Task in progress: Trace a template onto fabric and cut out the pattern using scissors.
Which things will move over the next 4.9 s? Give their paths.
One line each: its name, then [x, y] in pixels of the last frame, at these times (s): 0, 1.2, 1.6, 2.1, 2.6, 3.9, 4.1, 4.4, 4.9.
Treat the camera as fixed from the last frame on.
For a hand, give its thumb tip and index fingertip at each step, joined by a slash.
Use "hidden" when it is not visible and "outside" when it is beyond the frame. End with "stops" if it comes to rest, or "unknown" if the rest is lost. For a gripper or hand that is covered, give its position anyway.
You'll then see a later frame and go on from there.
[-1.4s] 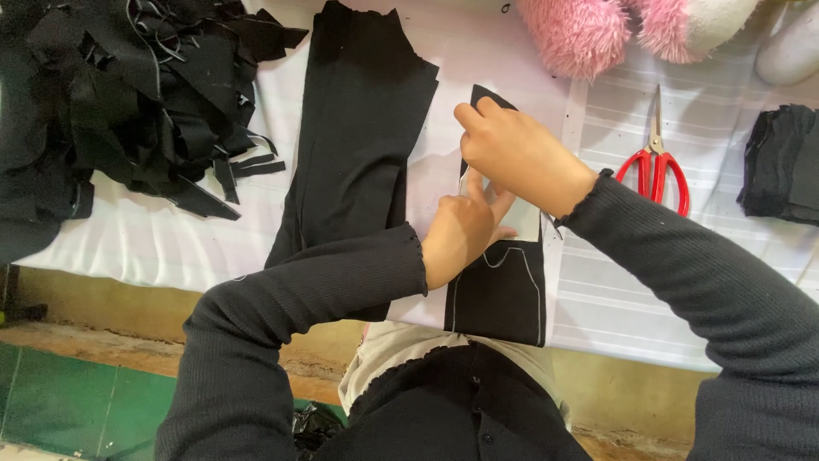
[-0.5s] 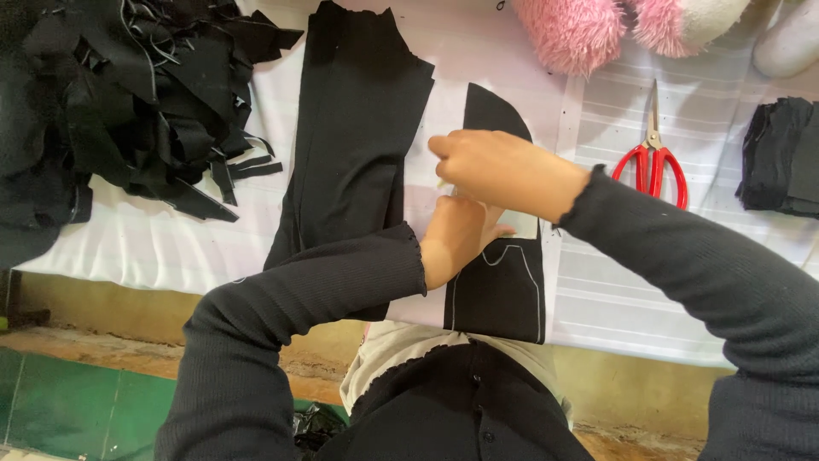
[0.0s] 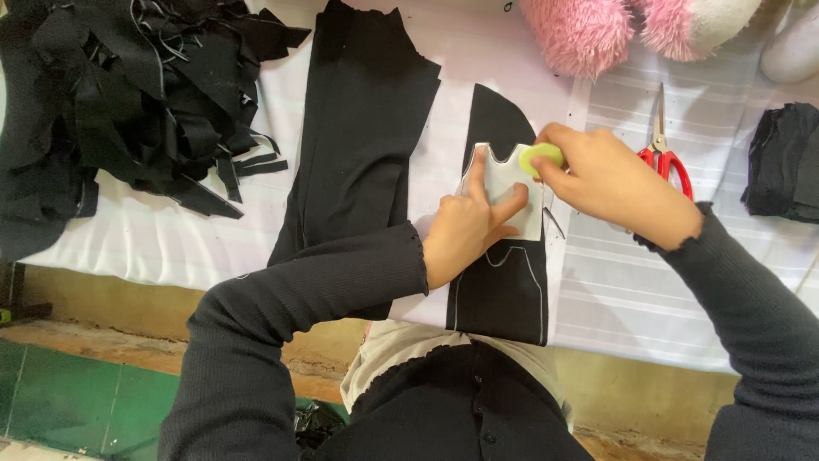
yellow-green tailor's chalk: [540, 159] [524, 211] [495, 232] [451, 231] [521, 236] [550, 228] [538, 234] [529, 238] [555, 230]
left hand: [516, 229]/[515, 185] [474, 223]/[508, 188] [464, 224]/[506, 188] [464, 218]/[507, 184] [463, 221]/[505, 186] [491, 220]/[501, 193] [503, 221]/[507, 202] [502, 207]/[509, 207] [506, 195]/[511, 200]
right hand: [542, 162]/[537, 160] [531, 217]/[531, 211] [506, 235]/[508, 232] [465, 236]/[462, 233] [537, 240]/[542, 239] [553, 229]/[564, 239] [542, 242]/[553, 241] [543, 248]/[559, 247] [560, 229]/[570, 247]

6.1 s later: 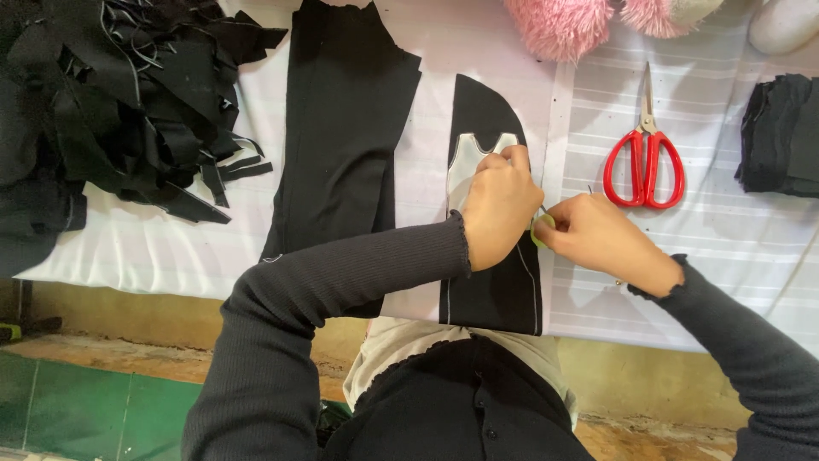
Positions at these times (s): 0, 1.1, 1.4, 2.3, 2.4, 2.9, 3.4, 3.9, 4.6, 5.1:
yellow-green tailor's chalk: [541, 229] [554, 218] [543, 217] [542, 191] [537, 188] [535, 198] [535, 236] [537, 197] hidden hidden
left hand: [505, 195]/[500, 192] [503, 199]/[498, 189] [503, 202]/[497, 190] [495, 196]/[497, 199] [491, 201]/[491, 207] [494, 199]/[492, 199] [503, 195]/[492, 200] [489, 211]/[494, 200] [494, 234]/[492, 201] [496, 236]/[493, 206]
right hand: [541, 228]/[558, 249] [557, 216]/[565, 225] [538, 209]/[551, 227] [538, 192]/[544, 200] [538, 187]/[543, 190] [536, 194]/[547, 208] [539, 232]/[543, 244] [538, 197]/[541, 208] [464, 201]/[438, 205] [458, 199]/[460, 226]

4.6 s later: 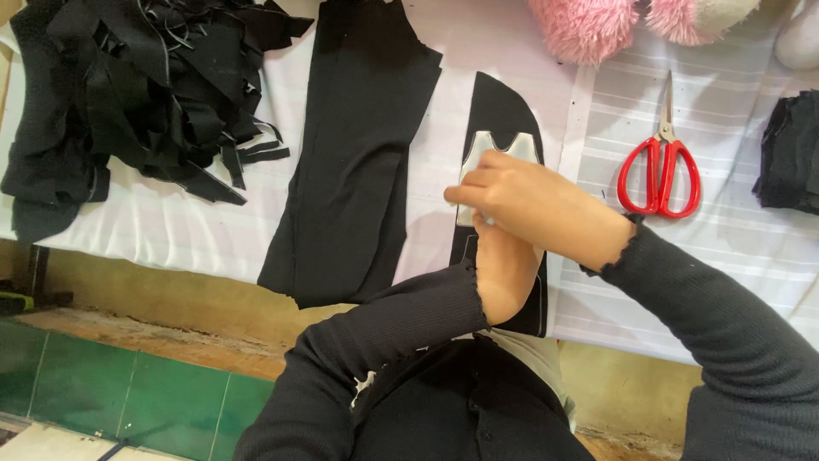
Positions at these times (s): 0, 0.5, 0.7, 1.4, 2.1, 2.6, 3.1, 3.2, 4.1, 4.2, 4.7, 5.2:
yellow-green tailor's chalk: hidden hidden hidden hidden hidden hidden [458, 162] [502, 115] [548, 109] stops
white vest-shaped template: [495, 154] [495, 154] [495, 154] [495, 154] [495, 154] [495, 154] [495, 154] [495, 154] [592, 136] [593, 135] [591, 119] [591, 119]
black fabric strip with chalk outlines: [466, 243] [466, 243] [466, 243] [466, 243] [466, 243] [466, 243] [466, 243] [466, 243] [466, 243] [466, 243] [466, 243] [507, 208]
left hand: [515, 235]/[515, 202] [517, 237]/[515, 207] [517, 238]/[516, 208] [519, 241]/[518, 213] [521, 243]/[521, 217] [523, 245]/[523, 221] [524, 236]/[521, 202] [517, 230]/[524, 198] [457, 193]/[502, 164] [420, 205]/[473, 184] [435, 222]/[448, 200] [492, 181]/[454, 159]
right hand: [490, 199]/[464, 201] [484, 197]/[484, 224] [486, 197]/[481, 220] [489, 196]/[486, 219] [490, 202]/[486, 220] [491, 204]/[491, 223] [485, 159]/[467, 170] [525, 114]/[499, 107] [599, 127]/[615, 56] [604, 130]/[634, 60] [638, 175]/[648, 137] [656, 178]/[676, 138]

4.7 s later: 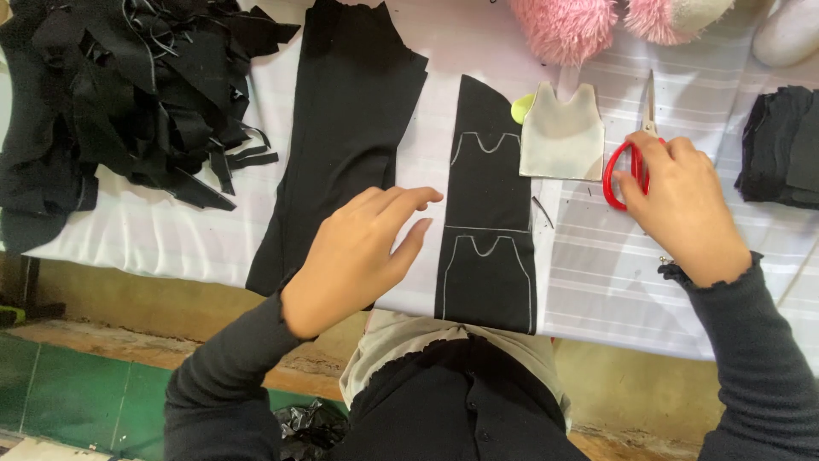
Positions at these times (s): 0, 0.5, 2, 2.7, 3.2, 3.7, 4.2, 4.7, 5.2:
black fabric strip with chalk outlines: [489, 211] [496, 209] [513, 219] [510, 215] [514, 208] stops
red-handled scissors: [645, 143] [653, 146] [624, 141] [586, 166] [601, 163] [597, 164] [595, 159] stops
left hand: [422, 223]/[434, 201] [480, 183]/[443, 161] [545, 169]/[555, 154] [536, 159]/[553, 152] [543, 165]/[555, 145] [529, 187]/[560, 165] [518, 182]/[544, 129] [527, 171]/[538, 104] [501, 169]/[534, 168]
right hand: [622, 175]/[631, 137] [640, 177]/[658, 138] [573, 157]/[591, 125] [544, 183]/[559, 145] [558, 174]/[583, 141] [569, 168]/[578, 144] [558, 163]/[567, 139] [553, 163]/[563, 139] [550, 164]/[563, 141]

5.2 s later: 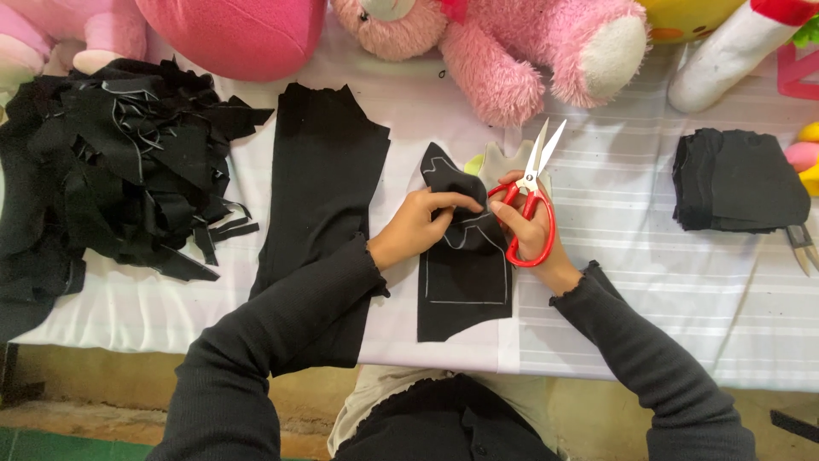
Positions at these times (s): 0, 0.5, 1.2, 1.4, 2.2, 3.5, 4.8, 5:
black fabric strip with chalk outlines: [466, 246] [465, 242] [469, 222] [466, 210] [457, 197] [458, 211] [453, 203] [453, 195]
left hand: [452, 210]/[479, 208] [476, 205]/[481, 158] [476, 201]/[489, 173] [457, 189]/[467, 180] [483, 211]/[488, 170] [475, 201]/[494, 182] [482, 211]/[489, 194] [476, 203]/[479, 186]
right hand: [495, 202]/[504, 181] [489, 212]/[498, 185] [503, 201]/[516, 173] [497, 207]/[512, 176] [494, 214]/[509, 179] [494, 218]/[508, 185] [489, 223]/[505, 189] [490, 223]/[504, 190]

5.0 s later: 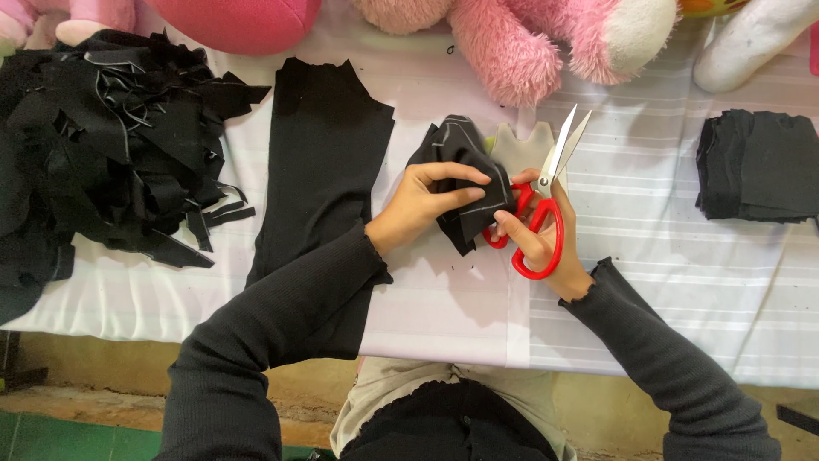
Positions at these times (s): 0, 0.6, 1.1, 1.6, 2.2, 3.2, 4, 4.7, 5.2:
black fabric strip with chalk outlines: [462, 186] [460, 193] [462, 191] [449, 150] [449, 154] [441, 153] [450, 160] stops
red-handled scissors: [540, 200] [538, 206] [539, 206] [514, 231] [508, 235] stops
left hand: [486, 194]/[490, 176] [494, 207]/[501, 174] [493, 210]/[499, 173] [472, 170]/[459, 112] [477, 181]/[467, 119] [472, 177]/[459, 118] [481, 192]/[473, 127] stops
right hand: [499, 215]/[516, 181] [497, 222]/[513, 189] [499, 219]/[513, 186] [539, 235]/[482, 230] [506, 231]/[474, 240] [522, 236]/[475, 248] [500, 238]/[477, 243] [506, 237]/[487, 246] [501, 234]/[484, 243]

